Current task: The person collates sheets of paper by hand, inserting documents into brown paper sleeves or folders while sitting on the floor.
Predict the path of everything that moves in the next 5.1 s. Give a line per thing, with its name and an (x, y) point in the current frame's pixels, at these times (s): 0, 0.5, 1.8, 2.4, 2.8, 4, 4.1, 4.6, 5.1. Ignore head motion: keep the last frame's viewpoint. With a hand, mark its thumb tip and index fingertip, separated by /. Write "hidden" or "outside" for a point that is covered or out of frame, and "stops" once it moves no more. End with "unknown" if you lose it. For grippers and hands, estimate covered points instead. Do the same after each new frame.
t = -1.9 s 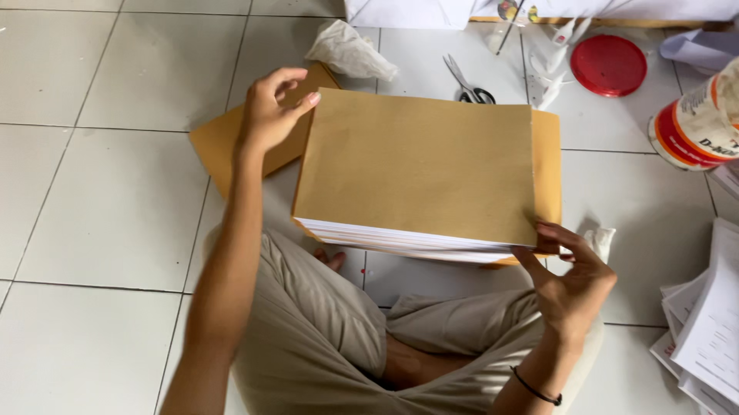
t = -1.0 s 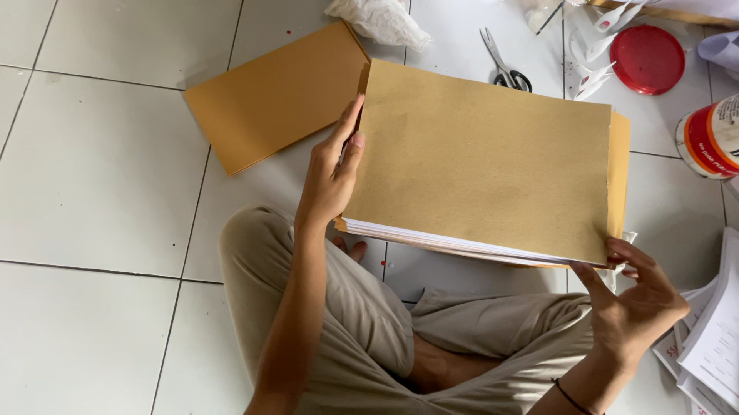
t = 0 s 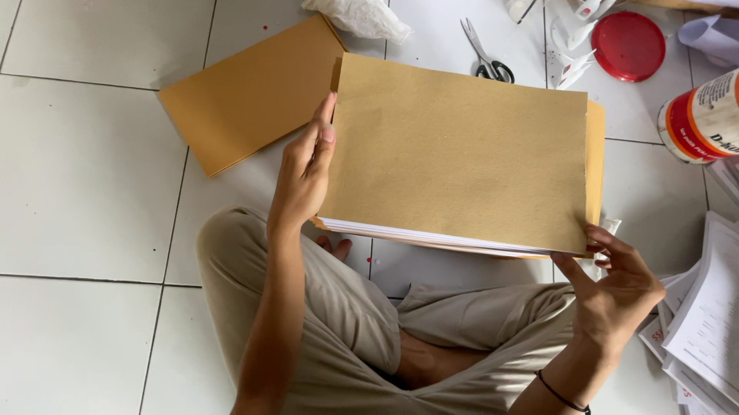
paper bundle with tan backing: (458, 154) (458, 154) (458, 155) (458, 156) (461, 157) (442, 143) stops
orange-brown cover sheet: (254, 95) (254, 95) (254, 95) (254, 95) (254, 95) (236, 80) stops
left hand: (329, 139)/(338, 116) (331, 138)/(332, 101) (350, 231)/(320, 189) (346, 227)/(320, 187) (321, 222)/(296, 170) (259, 155)/(255, 147) (258, 156)/(254, 146) (257, 161)/(252, 145) (233, 148)/(250, 138)
right hand: (556, 262)/(594, 237) (555, 259)/(597, 235) (562, 261)/(598, 240) (561, 262)/(596, 244) (567, 266)/(604, 240) (215, 210)/(214, 182) stops

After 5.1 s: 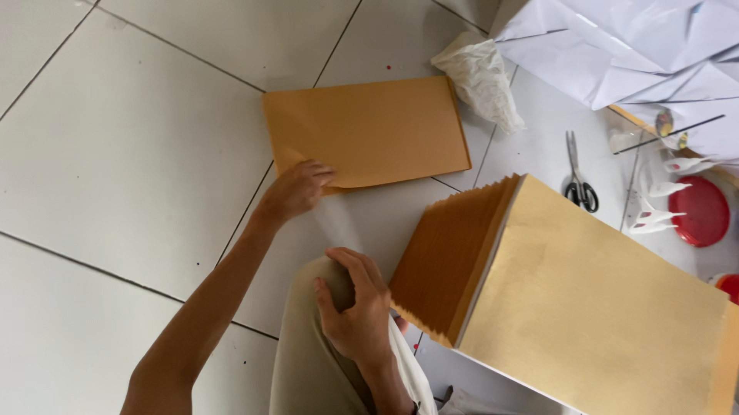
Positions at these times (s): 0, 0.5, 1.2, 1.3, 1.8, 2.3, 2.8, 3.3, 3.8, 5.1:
orange-brown cover sheet: (367, 133) (615, 363) (667, 349) (654, 343) (614, 333) (610, 327) (608, 325) (603, 323) (602, 325) (573, 306)
left hand: (320, 188)/(339, 183) outside (537, 299)/(523, 264) (521, 293)/(509, 262) (502, 293)/(492, 261) (505, 290)/(487, 263) (507, 287)/(489, 263) (505, 286)/(489, 265) (501, 287)/(487, 266) outside
right hand: (323, 287)/(330, 260) outside/(446, 407) outside outside outside outside outside outside outside outside

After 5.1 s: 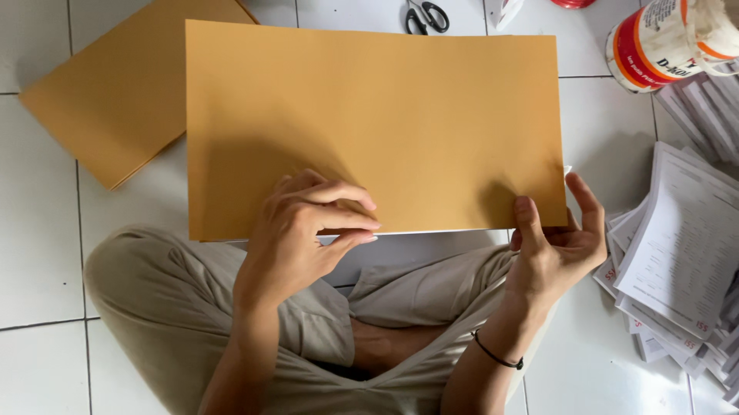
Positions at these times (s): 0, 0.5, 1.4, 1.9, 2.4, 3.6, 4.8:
printed forms bundle with tan backing: (684, 236) (684, 236) (684, 236) (684, 236) (684, 236) (684, 236) outside
left hand: (378, 234)/(378, 234) (377, 231)/(379, 235) (356, 204)/(364, 150) (322, 187)/(293, 124) (396, 77)/(390, 25) (647, 313)/(668, 315) outside/(639, 401)
right hand: (525, 205)/(568, 182) (530, 206)/(571, 184) (580, 196)/(636, 193) (391, 154)/(410, 93) (416, 148)/(451, 89) (645, 300)/(613, 292) outside

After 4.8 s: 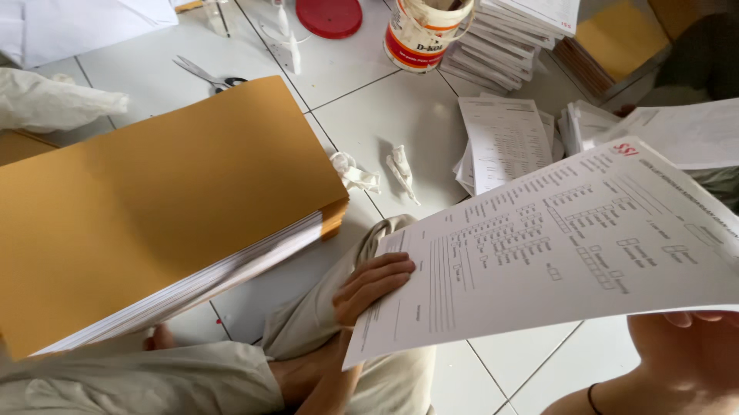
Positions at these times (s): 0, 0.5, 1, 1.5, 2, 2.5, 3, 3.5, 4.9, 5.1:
printed forms bundle with tan backing: (548, 254) (440, 259) (266, 162) (209, 145) (216, 167) (222, 166) (168, 121) (184, 163) (218, 176) (217, 175)
left hand: (402, 310)/(407, 282) (279, 356)/(275, 321) outside outside (44, 268)/outside (62, 278)/(25, 259) outside (27, 238)/(22, 241) outside outside
right hand: (736, 288)/outside (471, 276)/(537, 255) (341, 185)/(361, 167) (284, 160)/(299, 151) (280, 168)/(295, 147) (283, 169)/(291, 150) (276, 160)/(283, 137) (248, 174)/(255, 151) (281, 227)/(282, 166) (282, 230)/(279, 164)

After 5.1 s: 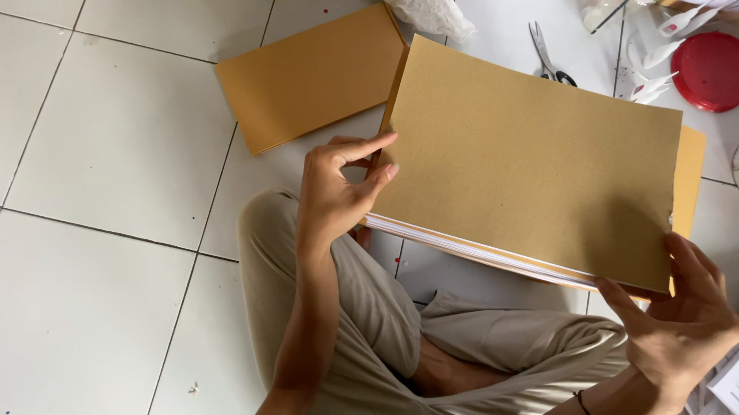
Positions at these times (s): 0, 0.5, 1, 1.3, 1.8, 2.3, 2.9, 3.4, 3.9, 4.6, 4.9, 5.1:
printed forms bundle with tan backing: (531, 167) (528, 169) (529, 167) (529, 167) (526, 162) (514, 166) (514, 163) (510, 162) (513, 162) (520, 165) stops
left hand: (393, 171)/(397, 140) (389, 174)/(393, 142) (391, 176)/(392, 141) (391, 173)/(392, 143) (393, 175)/(391, 144) (399, 175)/(390, 142) (397, 175)/(387, 144) (395, 174)/(384, 141) (401, 171)/(390, 124) (484, 192)/(486, 131) (300, 120)/(302, 104) (304, 149)/(302, 133)
right hand: (599, 285)/(674, 236) (594, 286)/(672, 240) (595, 288)/(669, 239) (596, 288)/(673, 238) (596, 288)/(671, 250) (593, 287)/(671, 253) (597, 285)/(675, 258) (598, 285)/(665, 259) (598, 289)/(669, 257) (574, 237)/(617, 190) (539, 311)/(533, 306) (405, 306)/(401, 303)

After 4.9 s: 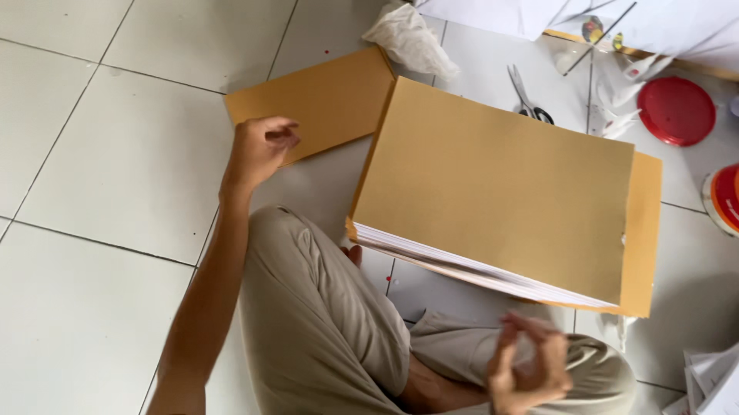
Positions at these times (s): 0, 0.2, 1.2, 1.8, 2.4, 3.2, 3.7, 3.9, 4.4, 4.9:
orange-brown cover sheet: (314, 104) (314, 104) (304, 96) (346, 32) (615, 222) (543, 201) (527, 193) (525, 195) stops
left hand: (298, 146)/(301, 132) (301, 174)/(300, 160) (299, 166)/(309, 161) (272, 112)/(286, 128) (453, 297)/(470, 246) (385, 169)/(379, 152) (379, 161)/(372, 146) stops
right hand: (512, 321)/(507, 317) (391, 320)/(387, 317) (268, 203)/(270, 190) (332, 251)/(409, 161) (622, 286)/(657, 277) (637, 293)/(659, 332) (639, 290)/(633, 295) (636, 296)/(622, 316) (633, 298)/(660, 336) (621, 289)/(629, 302)

